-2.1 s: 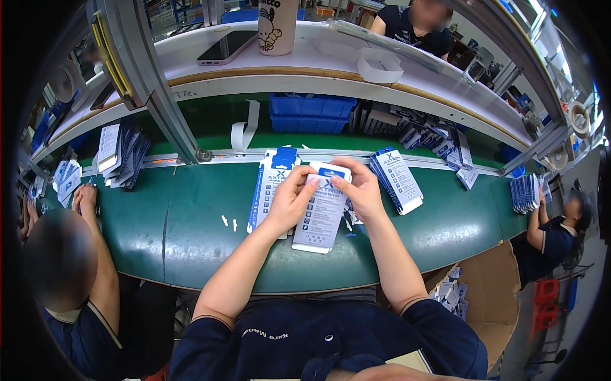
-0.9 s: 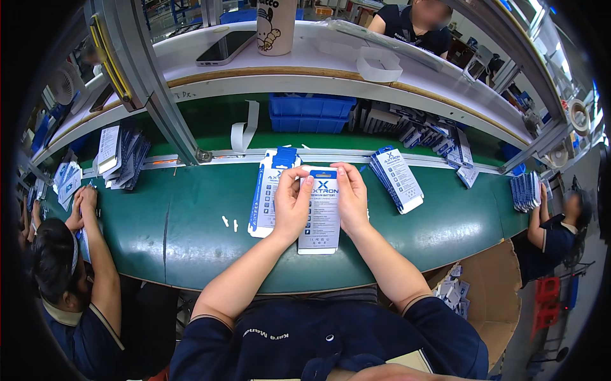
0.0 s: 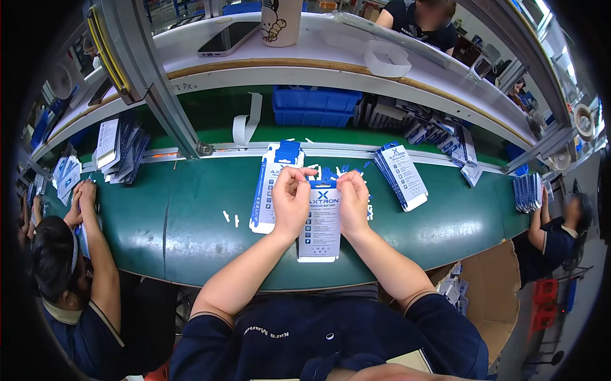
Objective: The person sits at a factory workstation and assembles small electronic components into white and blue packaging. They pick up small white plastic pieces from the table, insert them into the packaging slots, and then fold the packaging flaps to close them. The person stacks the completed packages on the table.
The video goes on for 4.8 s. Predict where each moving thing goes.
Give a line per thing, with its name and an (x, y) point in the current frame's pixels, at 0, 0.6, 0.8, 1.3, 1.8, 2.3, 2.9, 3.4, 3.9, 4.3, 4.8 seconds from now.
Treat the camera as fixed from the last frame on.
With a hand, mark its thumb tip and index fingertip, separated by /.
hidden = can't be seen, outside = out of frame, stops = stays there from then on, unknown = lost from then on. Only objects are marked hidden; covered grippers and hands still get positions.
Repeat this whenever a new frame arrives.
bunch of flat white and blue packages: (321, 220) (321, 221) (321, 221) (324, 222) (326, 220) (314, 174) (403, 171) (404, 168) (411, 170) stops
bunch of flat white and blue packages: (275, 187) (275, 187) (275, 187) (275, 187) (275, 187) (275, 187) (275, 187) (275, 187) (275, 187) (279, 185) (300, 179)
pile of small white and blue pieces: (342, 186) (342, 186) (342, 186) (342, 186) (342, 186) (342, 186) (342, 186) (342, 186) (336, 183) (336, 180) (359, 208)
left hand: (304, 179)/(304, 181) (304, 183)/(303, 184) (304, 185)/(305, 184) (306, 180)/(305, 188) (318, 181)/(315, 184) (298, 161)/(287, 159) (303, 162)/(305, 164) (297, 161)/(284, 152) (286, 181)/(262, 151) (276, 168)/(259, 140) (283, 150)/(267, 130)
right hand: (339, 181)/(339, 179) (339, 179)/(340, 183) (340, 178)/(340, 182) (356, 175)/(345, 189) (344, 166)/(338, 181) (313, 208)/(326, 164) (391, 193)/(410, 170) (393, 190)/(410, 170) (312, 194)/(333, 166) (325, 181)/(336, 167) (318, 145)/(283, 149)

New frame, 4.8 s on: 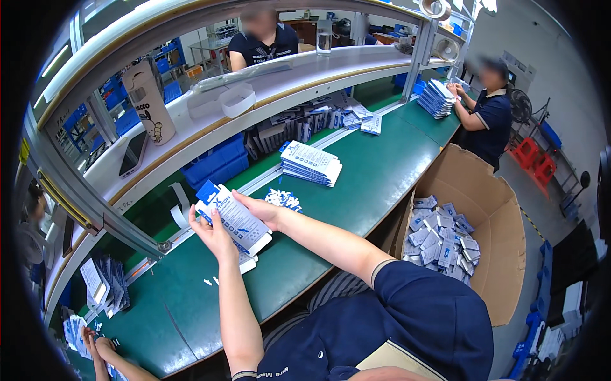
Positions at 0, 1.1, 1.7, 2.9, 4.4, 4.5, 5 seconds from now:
bunch of flat white and blue packages: (235, 221) (257, 193) (258, 187) (249, 180) (249, 200) (250, 209) (263, 212)
left hand: (213, 210)/(195, 204) (231, 220)/(229, 209) (234, 217)/(234, 212) (236, 211)/(224, 194) (243, 214)/(257, 224) (232, 211)/(248, 220) (255, 214)/(267, 222)
right hand: (233, 191)/(214, 209) (262, 208)/(240, 191) (267, 200)/(241, 185) (250, 206)/(246, 178) (252, 194)/(248, 206) (251, 204)/(250, 216) (260, 176)/(258, 194)

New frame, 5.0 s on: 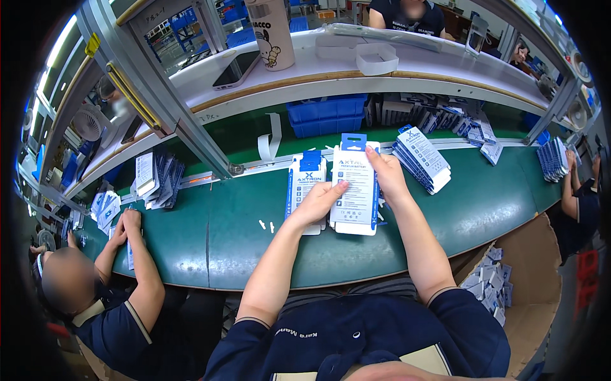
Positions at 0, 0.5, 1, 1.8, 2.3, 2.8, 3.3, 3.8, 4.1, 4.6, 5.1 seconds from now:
bunch of flat white and blue packages: (355, 187) (324, 183) (326, 185) (330, 182) (337, 192) (338, 196) (338, 202) (338, 206) (339, 208) (341, 210) (346, 227)
left hand: (345, 184)/(352, 196) (302, 158)/(320, 169) (314, 163)/(320, 183) (313, 162)/(328, 174) (327, 168)/(328, 186) (330, 171)/(319, 159) (334, 178)/(330, 159) (328, 175)/(325, 159) (329, 177)/(329, 163) (332, 176)/(327, 172) (336, 185)/(333, 191)
right hand: (369, 148)/(358, 164) (331, 196)/(330, 207) (337, 176)/(338, 186) (339, 171)/(340, 164) (346, 169)/(352, 148) (347, 173)/(347, 153) (343, 177)/(340, 157) (340, 182)/(337, 162) (343, 177)/(339, 164) (342, 176)/(343, 170) (340, 179)/(337, 188)

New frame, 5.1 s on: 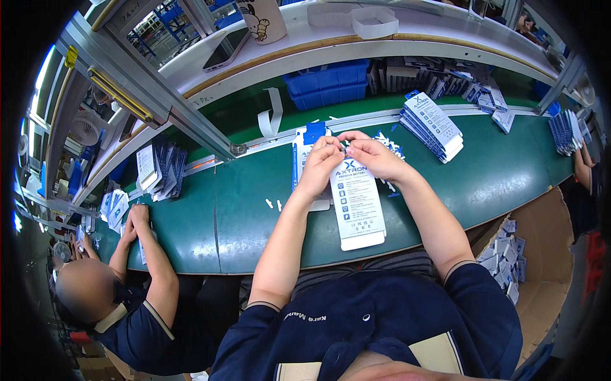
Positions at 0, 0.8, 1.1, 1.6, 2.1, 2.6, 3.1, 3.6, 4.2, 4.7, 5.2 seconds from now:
bunch of flat white and blue packages: (356, 200) (348, 199) (349, 202) (344, 179) (347, 162) (346, 171) (349, 175) (349, 183) (351, 185) (345, 177) (344, 172)
left hand: (343, 157)/(340, 163) (343, 160)/(344, 166) (345, 162)/(343, 169) (340, 148)/(334, 140) (327, 138)/(327, 134) (328, 140)/(326, 140) (326, 141)/(325, 140) (321, 151)/(324, 150) (332, 144)/(331, 154) (307, 127)/(305, 134) (96, 219)/(97, 212)
right hand: (347, 150)/(345, 159) (353, 160)/(357, 170) (347, 160)/(351, 167) (355, 139)/(354, 148) (354, 143)/(355, 112) (352, 139)/(358, 138) (360, 133)/(353, 133) (356, 141)/(356, 140) (354, 138)/(363, 151) (339, 147)/(338, 130) (339, 141)/(338, 133)

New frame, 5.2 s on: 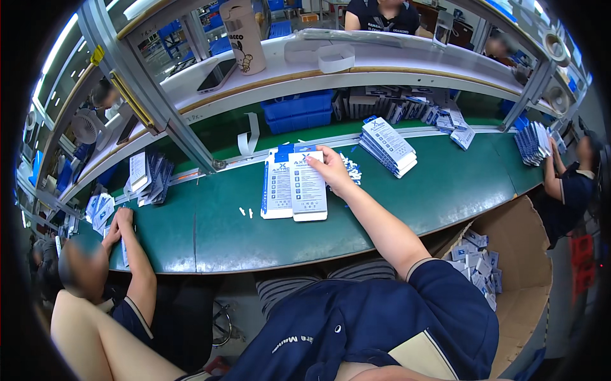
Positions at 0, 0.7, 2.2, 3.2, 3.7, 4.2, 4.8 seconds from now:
bunch of flat white and blue packages: (308, 184) (308, 186) (337, 157) (391, 147) stops
bunch of flat white and blue packages: (280, 183) (280, 183) (280, 183) (280, 183) (281, 176) (296, 158) (306, 148)
left hand: (98, 196)/(99, 191) (123, 218)/(130, 214) (145, 259)/(120, 225) (294, 172)/(272, 165) (281, 165)/(262, 151) (291, 149)/(283, 140) (274, 147)/(293, 145)
right hand: (307, 159)/(307, 153) (305, 164)/(303, 155) (344, 130)/(339, 131) (381, 158)/(387, 127) (301, 163)/(307, 144) (305, 157)/(290, 154) (310, 171)/(315, 135)

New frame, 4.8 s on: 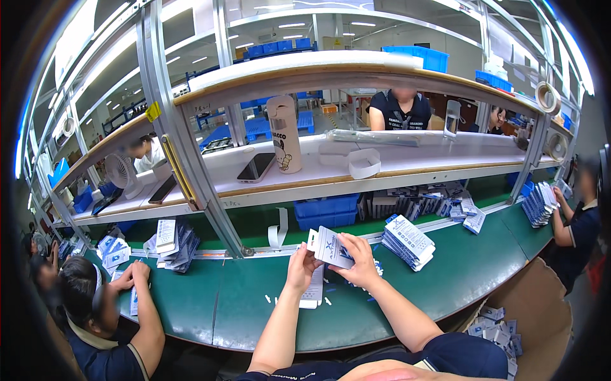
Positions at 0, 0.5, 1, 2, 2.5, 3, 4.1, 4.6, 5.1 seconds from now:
bunch of flat white and blue packages: (334, 249) (342, 252) (349, 255) (351, 253) (354, 249) (353, 247) (341, 260) (332, 275) (334, 281)
left hand: (301, 244)/(318, 243) (312, 255)/(315, 248) (323, 264)/(326, 254) (322, 263)/(323, 255) (324, 258)/(327, 258) (321, 254)/(331, 251) (323, 255)/(313, 237) (318, 255)/(318, 248) (322, 261)/(322, 257)
right hand: (333, 268)/(340, 236) (349, 266)/(340, 236) (355, 266)/(342, 243) (356, 263)/(340, 242) (358, 261)/(345, 238) (361, 258)/(349, 235) (342, 260)/(330, 255) (346, 253)/(348, 241) (342, 260)/(346, 243)

